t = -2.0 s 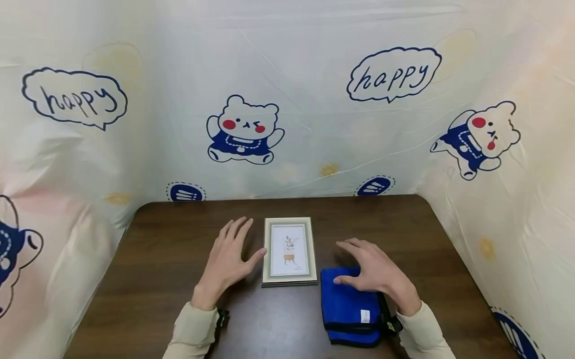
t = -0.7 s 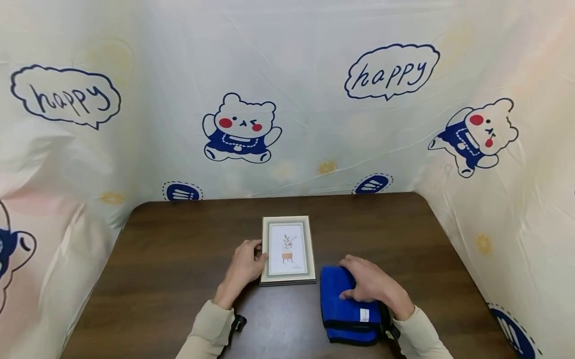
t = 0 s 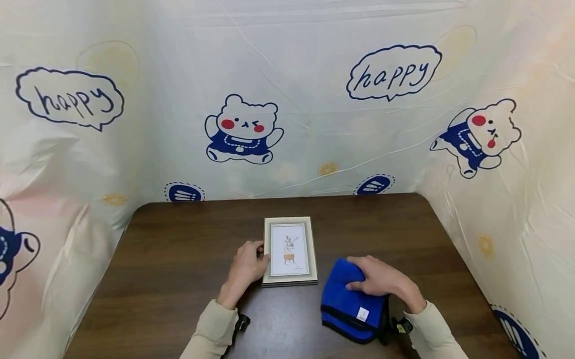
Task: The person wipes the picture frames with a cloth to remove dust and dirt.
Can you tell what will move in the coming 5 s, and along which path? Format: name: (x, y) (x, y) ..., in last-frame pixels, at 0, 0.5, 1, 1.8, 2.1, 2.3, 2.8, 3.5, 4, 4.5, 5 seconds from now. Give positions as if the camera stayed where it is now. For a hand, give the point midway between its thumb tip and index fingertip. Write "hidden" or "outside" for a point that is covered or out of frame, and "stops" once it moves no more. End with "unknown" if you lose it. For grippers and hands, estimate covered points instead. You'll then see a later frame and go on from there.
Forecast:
blue cloth with black trim: (354, 300) (355, 297) (352, 283) (339, 244) (328, 228) (320, 217) (300, 197) (287, 191) (282, 204) (280, 211) (282, 215)
right hand: (336, 277) (341, 280) (343, 271) (329, 237) (320, 223) (313, 214) (300, 197) (283, 190) (266, 208) (264, 222) (269, 231)

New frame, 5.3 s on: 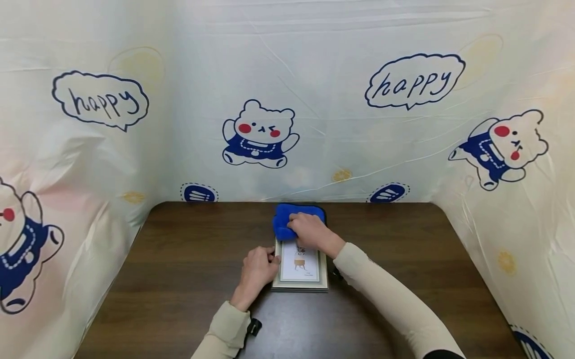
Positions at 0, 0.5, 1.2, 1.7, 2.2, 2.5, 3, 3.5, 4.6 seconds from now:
blue cloth with black trim: (297, 220) (308, 220) (322, 220) (308, 214) (292, 213) (294, 215) (295, 219) (297, 221) (313, 220)
right hand: (284, 234) (295, 233) (307, 228) (299, 215) (282, 216) (276, 223) (275, 231) (278, 233) (298, 233)

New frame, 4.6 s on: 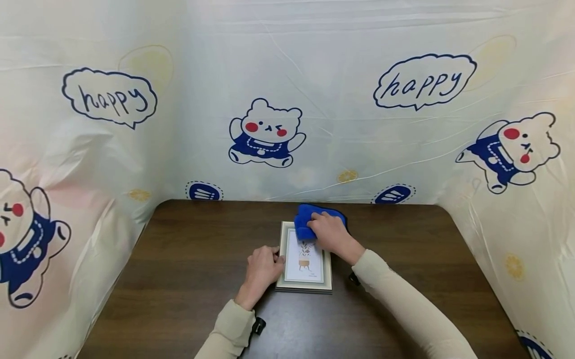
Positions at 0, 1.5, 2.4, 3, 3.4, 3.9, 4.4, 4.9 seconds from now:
blue cloth with black trim: (318, 220) (300, 209) (297, 209) (303, 210) (316, 211) (331, 213) (325, 205) (306, 207)
right hand: (303, 233) (292, 207) (278, 218) (286, 218) (301, 217) (319, 217) (317, 205) (290, 208)

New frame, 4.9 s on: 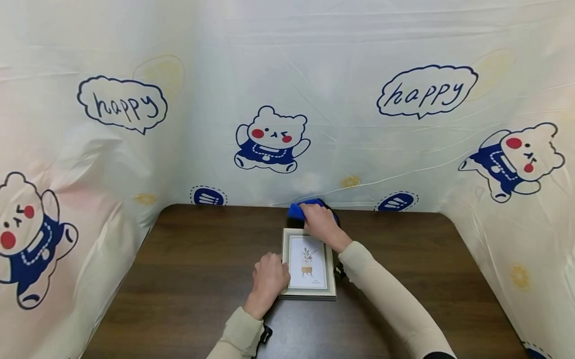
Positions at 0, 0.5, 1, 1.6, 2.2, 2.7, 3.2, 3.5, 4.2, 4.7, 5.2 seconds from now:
blue cloth with black trim: (310, 212) (302, 215) (301, 217) (313, 216) (330, 217) (340, 219) (347, 221) (352, 223) (336, 224) (333, 231) (334, 236)
right hand: (293, 213) (282, 224) (279, 226) (291, 227) (309, 226) (321, 226) (332, 225) (342, 220) (329, 226) (319, 240) (316, 248)

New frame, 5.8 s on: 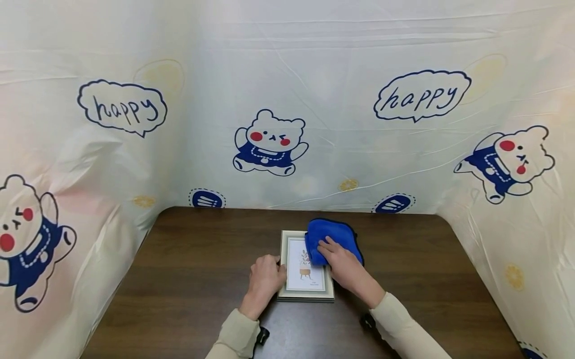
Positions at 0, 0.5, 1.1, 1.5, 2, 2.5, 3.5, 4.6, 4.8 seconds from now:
blue cloth with black trim: (332, 243) (333, 251) (335, 265) (336, 274) (337, 283) (338, 285) (348, 262) (337, 225) (332, 226)
right hand: (314, 256) (315, 265) (318, 280) (319, 290) (320, 298) (323, 299) (345, 264) (333, 224) (328, 226)

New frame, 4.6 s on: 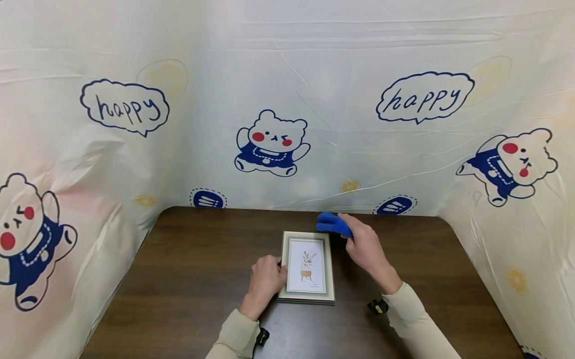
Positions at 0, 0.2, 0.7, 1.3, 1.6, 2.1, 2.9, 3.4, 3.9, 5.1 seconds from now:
blue cloth with black trim: (339, 226) (333, 227) (331, 237) (344, 244) (341, 246) (341, 249) (342, 259) (343, 269) (344, 281) (341, 277)
right hand: (335, 225) (329, 227) (317, 246) (324, 250) (321, 254) (321, 259) (321, 272) (322, 285) (322, 297) (335, 289)

